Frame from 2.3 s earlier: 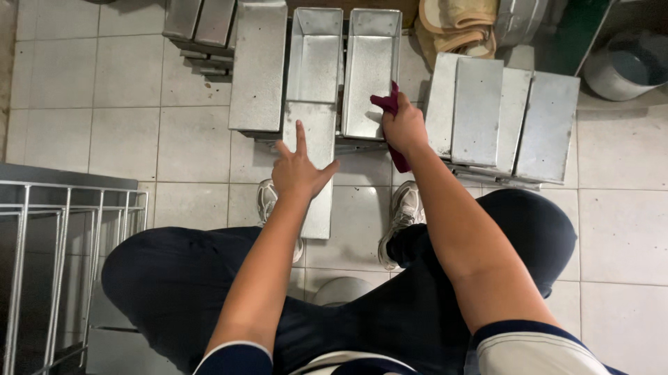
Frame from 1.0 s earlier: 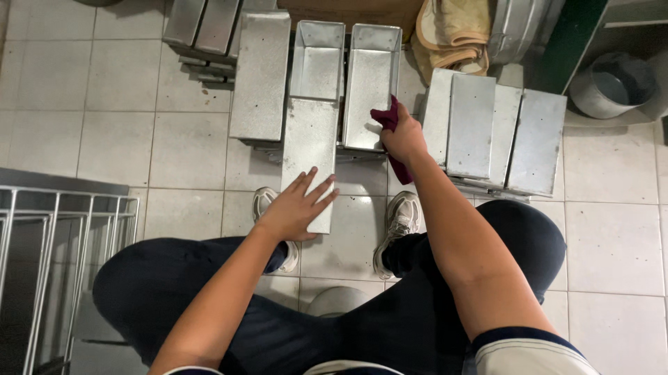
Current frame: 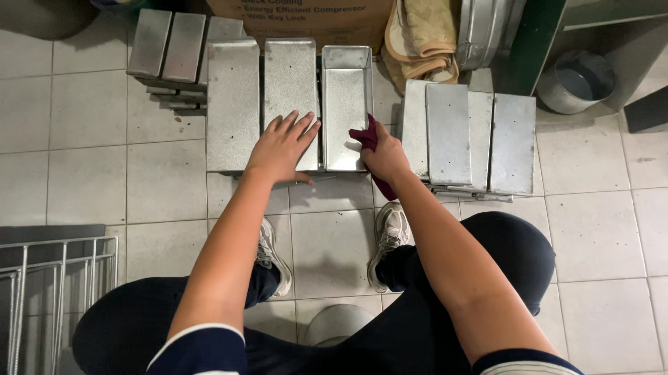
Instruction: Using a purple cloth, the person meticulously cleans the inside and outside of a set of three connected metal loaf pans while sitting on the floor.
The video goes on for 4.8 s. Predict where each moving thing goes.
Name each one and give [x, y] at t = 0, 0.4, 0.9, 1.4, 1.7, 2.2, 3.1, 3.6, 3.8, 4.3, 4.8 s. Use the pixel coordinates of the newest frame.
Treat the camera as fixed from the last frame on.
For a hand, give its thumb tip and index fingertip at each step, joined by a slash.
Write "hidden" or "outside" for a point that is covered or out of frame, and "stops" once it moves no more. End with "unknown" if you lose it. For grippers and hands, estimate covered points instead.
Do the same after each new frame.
purple cloth: [367, 140] [418, 97] [490, 95] [487, 91] [506, 58] [555, 43] [278, 100] [300, 73] outside outside [367, 20]
smooth metal pan lid: [448, 133] [448, 133] [448, 133] [459, 162] [456, 149] [410, 92] [298, 22] [338, 40] [363, 109] [381, 99] [337, 100]
left hand: [315, 193]/[321, 130] [406, 211]/[391, 201] [440, 179]/[419, 175] [443, 175]/[435, 171] [446, 166]/[447, 170] [398, 160]/[394, 145] [293, 144]/[283, 99] [303, 154]/[306, 113] [324, 173]/[337, 134] [324, 173]/[335, 142] [322, 129]/[320, 115]
right hand: [366, 154]/[373, 128] [414, 84]/[420, 74] [495, 69]/[490, 73] [500, 54]/[491, 48] [550, 41]/[548, 31] [582, 38]/[576, 22] [310, 139]/[278, 86] [320, 101]/[299, 54] [418, 25]/outside [478, 13]/outside [394, 44]/[378, 47]

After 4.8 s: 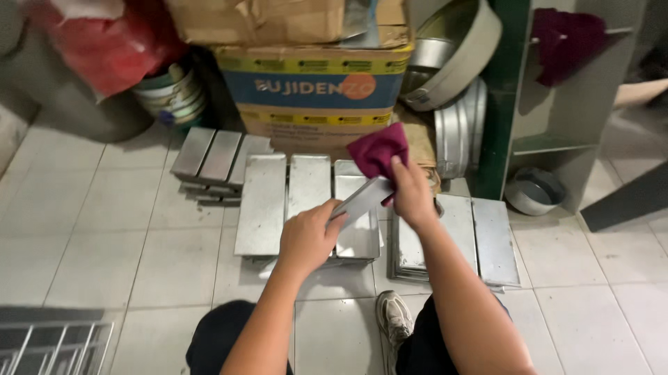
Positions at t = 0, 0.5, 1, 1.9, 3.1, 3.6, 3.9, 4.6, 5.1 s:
purple cloth: [378, 152] [416, 134] [352, 154] [324, 190] [302, 228] [338, 195] [359, 196] [326, 207] [301, 235]
smooth metal pan lid: [357, 202] [336, 205] [324, 225] [313, 214] [233, 176] [254, 173] [277, 193] [275, 191] [275, 216]
left hand: [346, 223]/[343, 212] [334, 209]/[327, 200] [328, 207]/[327, 197] [286, 198]/[300, 187] [208, 209]/[224, 208] [233, 204]/[247, 209] [245, 192]/[230, 185] [253, 187]/[223, 185] [246, 205]/[235, 195]
right hand: [397, 167]/[385, 167] [436, 136]/[437, 126] [359, 185]/[358, 159] [329, 229]/[320, 202] [317, 247]/[306, 235] [350, 207]/[346, 198] [373, 193]/[366, 188] [333, 249]/[320, 238] [313, 267]/[298, 259]

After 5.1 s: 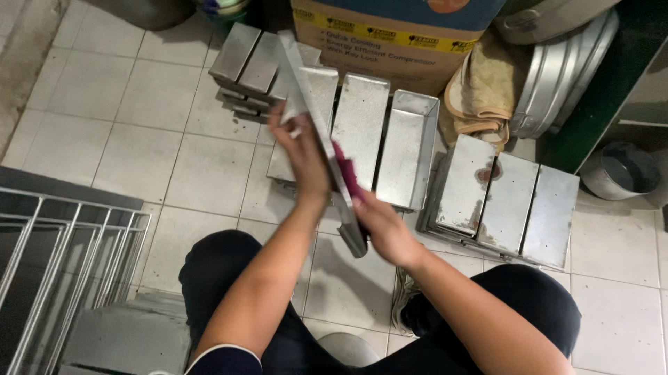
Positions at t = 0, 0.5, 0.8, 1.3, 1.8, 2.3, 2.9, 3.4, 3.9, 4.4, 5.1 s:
purple cloth: [347, 173] [374, 124] [369, 136] [404, 116] [369, 141] [351, 161] [322, 198] [328, 174] [387, 144] [400, 100] [359, 145]
smooth metal pan lid: [324, 146] [369, 162] [363, 175] [376, 190] [362, 175] [357, 155] [326, 131] [306, 124] [355, 130] [369, 144] [323, 121]
left hand: [293, 126]/[281, 112] [368, 146]/[396, 154] [362, 163]/[397, 167] [379, 178]/[401, 187] [350, 145]/[393, 176] [346, 140]/[391, 150] [293, 117]/[355, 122] [279, 125]/[321, 101] [352, 154]/[349, 142] [368, 168]/[369, 159] [327, 138]/[324, 126]
right hand: [354, 211]/[338, 198] [367, 176]/[369, 151] [363, 178]/[362, 150] [401, 154]/[395, 139] [371, 177]/[361, 159] [353, 198]/[347, 170] [321, 246]/[305, 220] [332, 217]/[326, 186] [398, 132]/[399, 119] [404, 132]/[410, 102] [372, 175]/[365, 150]

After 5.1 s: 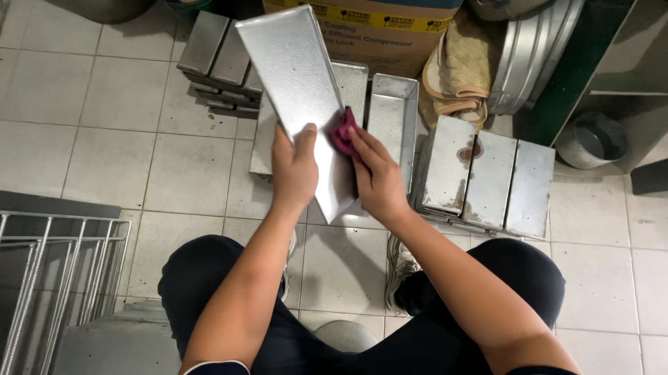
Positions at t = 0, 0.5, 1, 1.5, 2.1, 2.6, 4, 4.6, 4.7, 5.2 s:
purple cloth: [343, 132] [388, 85] [425, 105] [399, 134] [337, 141] [360, 129] [391, 149] [340, 198] [352, 168] [353, 171]
smooth metal pan lid: [305, 109] [353, 140] [338, 126] [327, 126] [347, 115] [356, 131] [329, 139] [337, 166] [346, 189] [349, 181]
left hand: [310, 128]/[306, 115] [357, 161]/[356, 150] [332, 146]/[331, 127] [303, 128]/[305, 119] [345, 140]/[353, 131] [336, 142]/[355, 145] [300, 141]/[300, 143] [314, 152]/[322, 154] [326, 159]/[342, 160] [330, 160]/[352, 164]
right hand: [359, 162]/[350, 137] [389, 121]/[390, 98] [453, 100]/[454, 86] [423, 118]/[407, 112] [357, 175]/[344, 129] [364, 165]/[374, 110] [404, 156]/[395, 144] [358, 216]/[354, 206] [365, 196]/[363, 177] [356, 198]/[352, 171]

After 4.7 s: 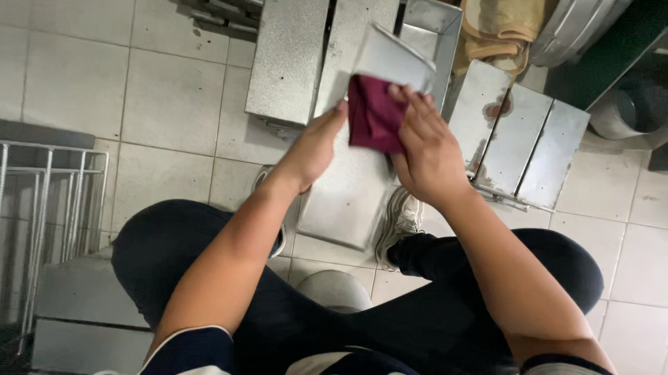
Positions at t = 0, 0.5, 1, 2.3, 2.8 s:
purple cloth: [376, 115] [375, 118] [409, 74] [343, 136] [335, 159]
smooth metal pan lid: [365, 141] [370, 131] [375, 147] [357, 79] [340, 74]
left hand: [346, 101]/[362, 102] [350, 102]/[375, 109] [377, 152]/[380, 120] [317, 74]/[336, 67] [293, 53]/[296, 42]
right hand: [388, 151]/[388, 127] [375, 152]/[374, 118] [414, 112]/[412, 72] [354, 171]/[351, 169] [361, 181]/[353, 181]

